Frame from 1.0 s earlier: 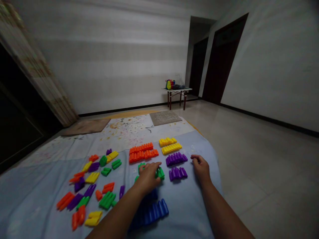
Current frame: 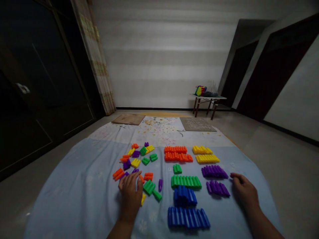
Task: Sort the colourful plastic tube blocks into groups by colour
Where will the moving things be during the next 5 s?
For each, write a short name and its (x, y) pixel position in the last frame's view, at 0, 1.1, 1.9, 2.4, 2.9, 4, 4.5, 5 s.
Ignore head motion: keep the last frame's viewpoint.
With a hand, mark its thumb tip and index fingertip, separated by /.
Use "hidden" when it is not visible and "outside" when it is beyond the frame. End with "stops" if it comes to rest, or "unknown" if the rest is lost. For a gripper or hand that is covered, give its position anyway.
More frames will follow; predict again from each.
green two-tube block: (154, 157) (154, 157) (154, 157) (154, 158) (159, 159) (173, 168) stops
left hand: (140, 180)/(142, 174) (140, 184)/(144, 180) (153, 162)/(153, 157) (156, 160)/(153, 153) (159, 164)/(159, 155) (143, 170)/(143, 167) (154, 193)/(155, 183) (152, 193)/(155, 184)

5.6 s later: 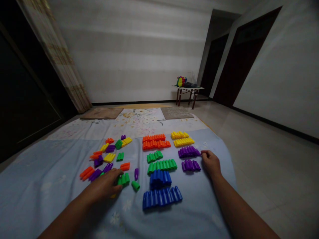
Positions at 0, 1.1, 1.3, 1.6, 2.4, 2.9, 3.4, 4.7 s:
green three-tube block: (124, 179) (153, 164) (153, 165) stops
green single tube block: (136, 186) (136, 186) (136, 186) (136, 186) (126, 182) (119, 174) stops
green tube block: (119, 144) (119, 144) (119, 144) (119, 144) (119, 144) (119, 143) (120, 148) (129, 144)
left hand: (122, 186)/(124, 177) (155, 169)/(154, 160) (154, 167)/(154, 161) (142, 160)/(143, 156) (128, 185)/(131, 175) (122, 147)/(122, 141) (121, 150)/(120, 146) (133, 149)/(130, 145)

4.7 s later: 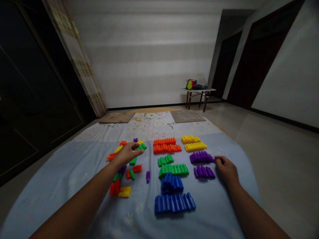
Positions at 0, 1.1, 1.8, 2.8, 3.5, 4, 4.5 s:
green tube block: (141, 147) (167, 158) hidden hidden hidden hidden hidden
green two-tube block: (133, 161) (133, 161) (135, 161) (137, 157) (184, 162) (180, 158) (175, 163)
left hand: (145, 151)/(141, 148) (174, 164)/(170, 156) (136, 162)/(136, 157) (142, 159)/(139, 157) (188, 169)/(185, 161) (182, 162)/(179, 155) (178, 170)/(176, 161)

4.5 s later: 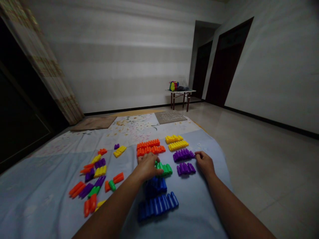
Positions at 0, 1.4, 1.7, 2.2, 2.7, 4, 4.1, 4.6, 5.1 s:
green two-tube block: (94, 192) (94, 192) (94, 192) (97, 187) (99, 182) (103, 174) (108, 175) (128, 168) (132, 165)
purple two-tube block: (100, 181) (100, 181) (100, 181) (100, 181) (106, 173) (113, 171) stops
left hand: (162, 172)/(159, 163) (170, 171)/(164, 161) (133, 165)/(131, 161) (98, 192)/(97, 188) (102, 182)/(104, 173) (109, 176)/(110, 168) (113, 175)/(114, 170) (134, 169)/(132, 164) (130, 172)/(133, 160)

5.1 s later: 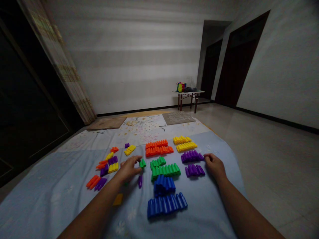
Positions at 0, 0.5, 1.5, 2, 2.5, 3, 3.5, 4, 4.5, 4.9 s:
green single tube block: hidden hidden (125, 182) (124, 184) (127, 183) (142, 168) (165, 166) (163, 162) hidden hidden
green two-tube block: (142, 163) (154, 168) (155, 174) stops
left hand: (140, 170)/(142, 158) (156, 176)/(160, 159) (128, 185)/(126, 178) (128, 185)/(124, 185) (130, 187)/(130, 179) (145, 172)/(142, 164) (168, 171)/(168, 159) (164, 167)/(162, 157) (96, 178)/(100, 174) (89, 182)/(94, 179)
right hand: (206, 157)/(203, 157) (206, 157)/(203, 156) (206, 158)/(204, 157) (206, 158)/(204, 157) (206, 158)/(204, 157) (207, 157)/(203, 156) (207, 157)/(203, 156) (207, 157)/(203, 157) (206, 158)/(205, 157) (207, 155)/(207, 151)

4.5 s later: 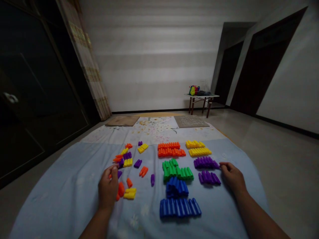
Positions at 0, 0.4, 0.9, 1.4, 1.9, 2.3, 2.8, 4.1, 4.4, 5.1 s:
purple single tube block: (153, 179) (153, 179) (153, 183) (147, 182) (140, 181) (135, 180) stops
chunky orange tube block: (120, 191) (120, 191) (120, 191) (120, 191) (120, 191) (119, 200) (125, 210) (180, 150) (179, 151) (178, 152)
left hand: (116, 168)/(118, 166) (109, 172)/(112, 170) (102, 177)/(105, 172) (96, 180)/(100, 174) (98, 180)/(103, 174) (100, 179)/(104, 173) (101, 180)/(104, 173) unknown
right hand: (222, 166)/(220, 165) (223, 163)/(223, 159) (147, 187)/(145, 182) (145, 181)/(141, 177) (119, 191)/(121, 181) (120, 201)/(118, 194) (121, 221)/(127, 206) (185, 153)/(177, 146) (184, 152)/(177, 145) (141, 177)/(138, 175)

